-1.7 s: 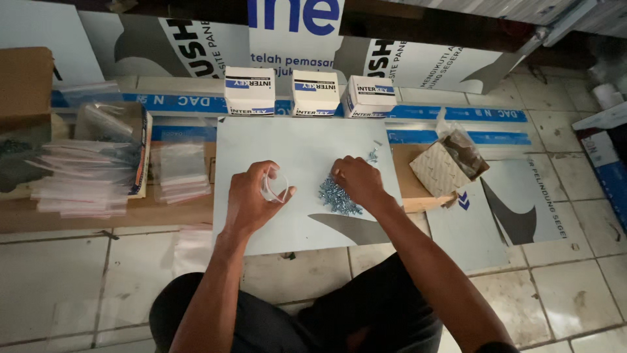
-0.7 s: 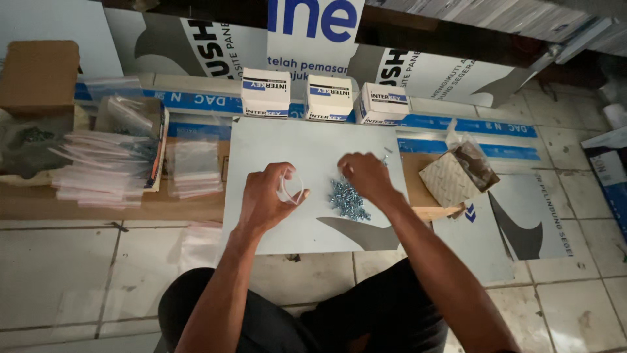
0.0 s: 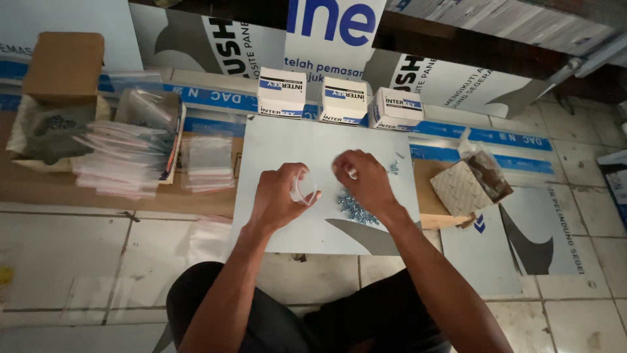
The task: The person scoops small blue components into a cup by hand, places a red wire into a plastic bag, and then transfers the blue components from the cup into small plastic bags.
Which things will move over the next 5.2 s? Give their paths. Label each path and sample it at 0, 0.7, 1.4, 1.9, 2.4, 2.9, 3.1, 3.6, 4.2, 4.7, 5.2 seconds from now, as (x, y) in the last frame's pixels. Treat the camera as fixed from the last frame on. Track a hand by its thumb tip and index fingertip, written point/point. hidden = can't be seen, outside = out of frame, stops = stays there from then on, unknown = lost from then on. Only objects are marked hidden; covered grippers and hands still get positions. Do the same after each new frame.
right hand: (336, 171)/(337, 167) (353, 177)/(355, 172) (348, 175)/(348, 171) (314, 182)/(312, 177) (355, 177)/(360, 180) (356, 179)/(360, 180) (358, 174)/(358, 171) (304, 177)/(303, 171) (301, 178)/(300, 169) (359, 176)/(353, 171) (362, 171)/(362, 167)

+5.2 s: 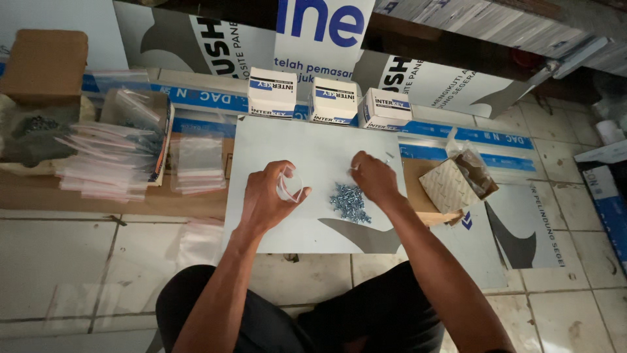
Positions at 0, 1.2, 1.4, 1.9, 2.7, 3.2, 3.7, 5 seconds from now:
right hand: (353, 170)/(353, 167) (350, 173)/(344, 173) (337, 166)/(336, 160) (333, 184)/(330, 186) (322, 181)/(323, 177) (337, 199)/(331, 194) (335, 193)/(335, 192) (341, 199)/(336, 191)

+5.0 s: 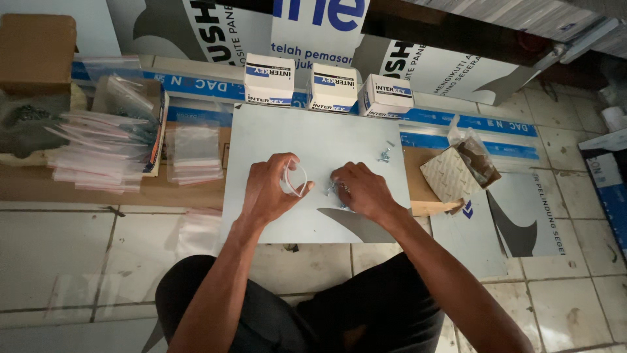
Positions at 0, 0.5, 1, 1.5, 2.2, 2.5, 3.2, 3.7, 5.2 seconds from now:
small clear zip bag: (294, 177) (294, 178) (296, 182) (293, 177) (294, 178) (294, 180) (293, 178) (294, 178) (279, 166)
left hand: (310, 186)/(297, 162) (311, 185)/(296, 162) (313, 187)/(299, 164) (310, 185)/(297, 160) (307, 184)/(295, 160) (311, 186)/(297, 165) (309, 186)/(296, 161) (309, 186)/(295, 160) (303, 174)/(282, 149)
right hand: (340, 188)/(335, 181) (325, 191)/(327, 187) (304, 170)/(298, 162) (329, 188)/(328, 183) (338, 178)/(336, 176) (307, 173)/(305, 169) (330, 181)/(331, 181) (324, 149)/(322, 145) (338, 170)/(340, 171)

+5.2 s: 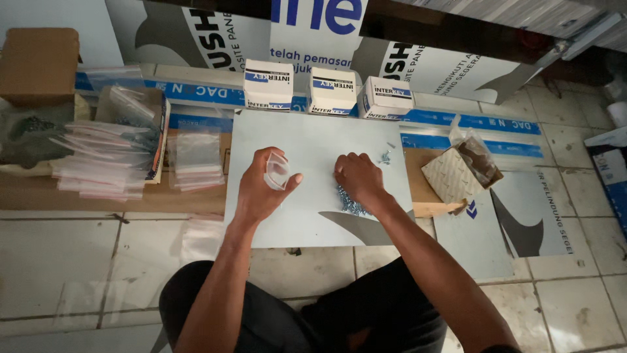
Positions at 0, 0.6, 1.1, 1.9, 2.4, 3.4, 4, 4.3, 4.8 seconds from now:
small clear zip bag: (277, 171) (287, 177) (286, 173) (291, 177) (296, 185) (292, 181) stops
left hand: (302, 178)/(280, 154) (310, 188)/(297, 158) (306, 182)/(289, 156) (309, 186)/(295, 161) (310, 194)/(302, 167) (310, 188)/(296, 161) (310, 186)/(295, 160) (310, 185)/(293, 159) (310, 190)/(296, 162)
right hand: (337, 173)/(340, 174) (297, 172)/(295, 163) (377, 187)/(371, 178) (360, 183)/(356, 178) (329, 166)/(323, 161) (302, 165)/(298, 161) (341, 178)/(335, 173) (343, 194)/(337, 186) (341, 176)/(336, 171)

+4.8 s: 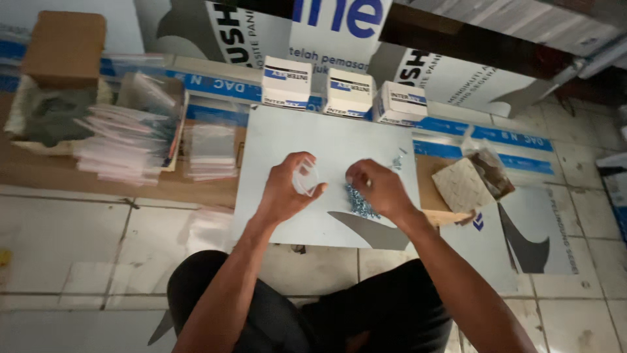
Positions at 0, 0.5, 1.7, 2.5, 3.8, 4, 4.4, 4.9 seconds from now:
right hand: (353, 178)/(349, 172) (347, 182)/(344, 183) (325, 175)/(319, 164) (352, 183)/(352, 182) (384, 219)/(384, 211) (383, 218)/(384, 213) (386, 211)/(382, 209) (369, 193)/(368, 190)

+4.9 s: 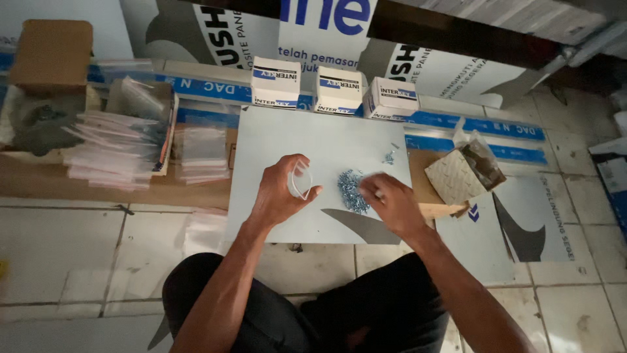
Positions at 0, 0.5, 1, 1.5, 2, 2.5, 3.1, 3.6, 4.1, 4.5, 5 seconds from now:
right hand: (361, 188)/(361, 185) (377, 171)/(376, 168) (389, 195)/(388, 192) (314, 173)/(313, 166) (382, 200)/(381, 194) (379, 196)/(379, 194) (362, 174)/(360, 170) (377, 209)/(377, 204) (316, 180)/(315, 171) (383, 205)/(381, 198) (376, 206)/(374, 204)

